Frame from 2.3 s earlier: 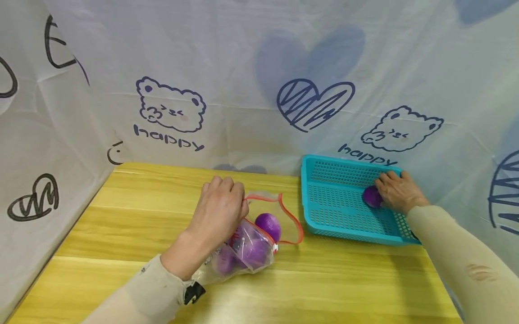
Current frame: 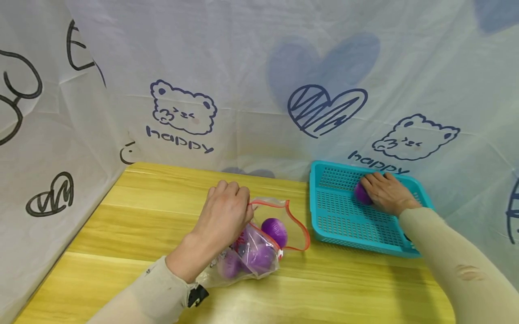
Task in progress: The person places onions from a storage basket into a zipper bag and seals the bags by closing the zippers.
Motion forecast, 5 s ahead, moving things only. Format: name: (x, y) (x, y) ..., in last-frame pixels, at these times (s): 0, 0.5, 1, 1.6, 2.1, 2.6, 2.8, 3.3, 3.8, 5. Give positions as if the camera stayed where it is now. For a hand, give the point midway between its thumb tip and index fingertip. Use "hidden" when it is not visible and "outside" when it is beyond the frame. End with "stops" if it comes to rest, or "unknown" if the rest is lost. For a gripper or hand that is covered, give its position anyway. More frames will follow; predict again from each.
purple onion: (364, 193) (351, 188) (346, 181) (347, 175) (342, 176) (323, 187) (308, 200) (277, 223) (268, 221) (250, 222)
right hand: (358, 192) (346, 188) (343, 183) (344, 176) (338, 178) (321, 188) (307, 200) (276, 224) (263, 221) (301, 226)

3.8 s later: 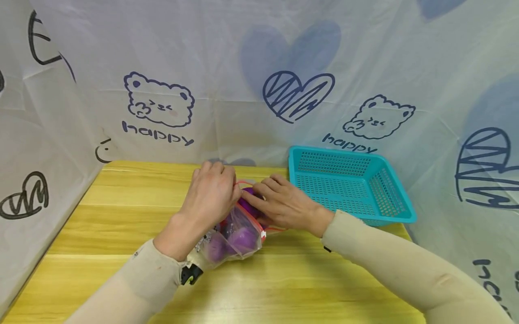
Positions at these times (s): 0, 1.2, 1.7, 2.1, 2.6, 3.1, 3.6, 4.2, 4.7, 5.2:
purple onion: (251, 202) (234, 204) (242, 212) (240, 214) (240, 220) hidden hidden hidden hidden hidden
clear zipper bag with red seal: (234, 234) (232, 226) (253, 219) (246, 218) (247, 221) (246, 214) (243, 219) (242, 222) (242, 227) (243, 226)
left hand: (231, 184) (219, 183) (222, 199) (202, 167) (212, 179) (193, 186) (197, 197) (190, 197) (190, 208) (190, 198)
right hand: (246, 204) (282, 206) (266, 167) (257, 170) (279, 196) (301, 197) (290, 197) (294, 199) (292, 211) (294, 202)

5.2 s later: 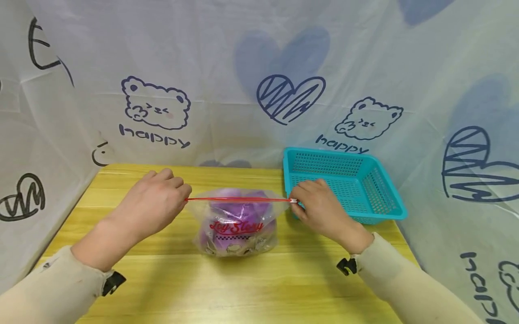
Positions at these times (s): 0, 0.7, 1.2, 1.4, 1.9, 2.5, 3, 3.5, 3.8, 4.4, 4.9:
left hand: (187, 197) (184, 194) (183, 193) (182, 193) (179, 192) (179, 190) (179, 190) (178, 190) (179, 191) (222, 210) (288, 227)

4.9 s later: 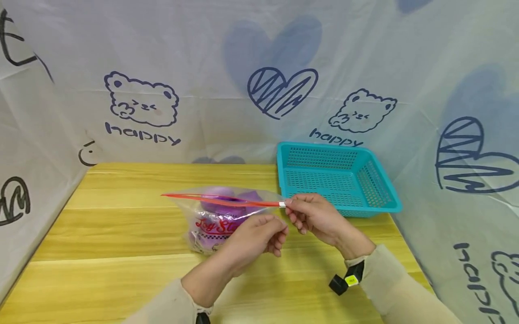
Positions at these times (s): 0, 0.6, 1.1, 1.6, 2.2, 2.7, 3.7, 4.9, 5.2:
clear zipper bag with red seal: (226, 219) (224, 216) (225, 213) (215, 215) (216, 213) (209, 212) (241, 208) (218, 208) (216, 207)
left hand: (282, 225) (278, 207) (278, 206) (264, 200) (266, 199) (255, 196) (250, 200) (267, 197) (267, 195)
right hand: (284, 205) (282, 209) (282, 208) (268, 201) (272, 200) (265, 195) (269, 201) (268, 193) (270, 192)

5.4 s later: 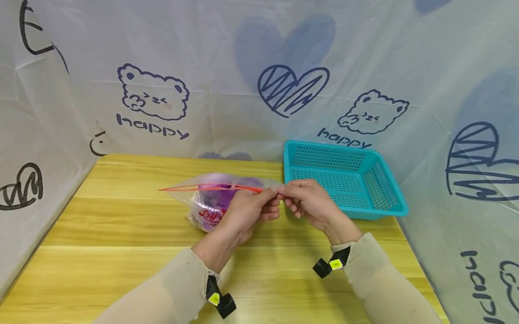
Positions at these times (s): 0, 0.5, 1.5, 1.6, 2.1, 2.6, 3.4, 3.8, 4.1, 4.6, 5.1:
clear zipper bag with red seal: (223, 202) (220, 201) (225, 200) (226, 199) (230, 205) (236, 208) stops
left hand: (276, 192) (267, 187) (263, 189) (263, 190) (253, 184) (242, 185) (225, 183) (218, 182) (211, 180) (201, 177) (194, 175)
right hand: (277, 191) (280, 187) (278, 190) (279, 189) (281, 186) (284, 188) (289, 188) stops

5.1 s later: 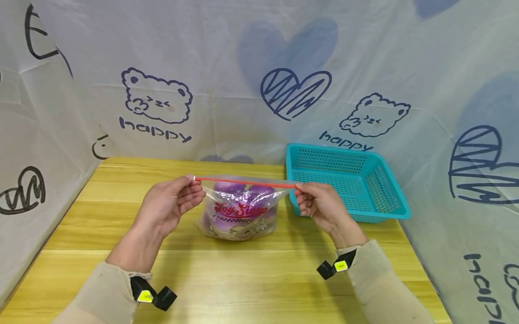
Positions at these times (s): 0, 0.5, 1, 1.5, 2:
clear zipper bag with red seal: (239, 209) (238, 209) (220, 219) (217, 216) (222, 204)
left hand: (198, 178) (193, 179) (169, 192) (173, 173) (220, 196)
right hand: (292, 188) (290, 186) (280, 197) (263, 173) (255, 169)

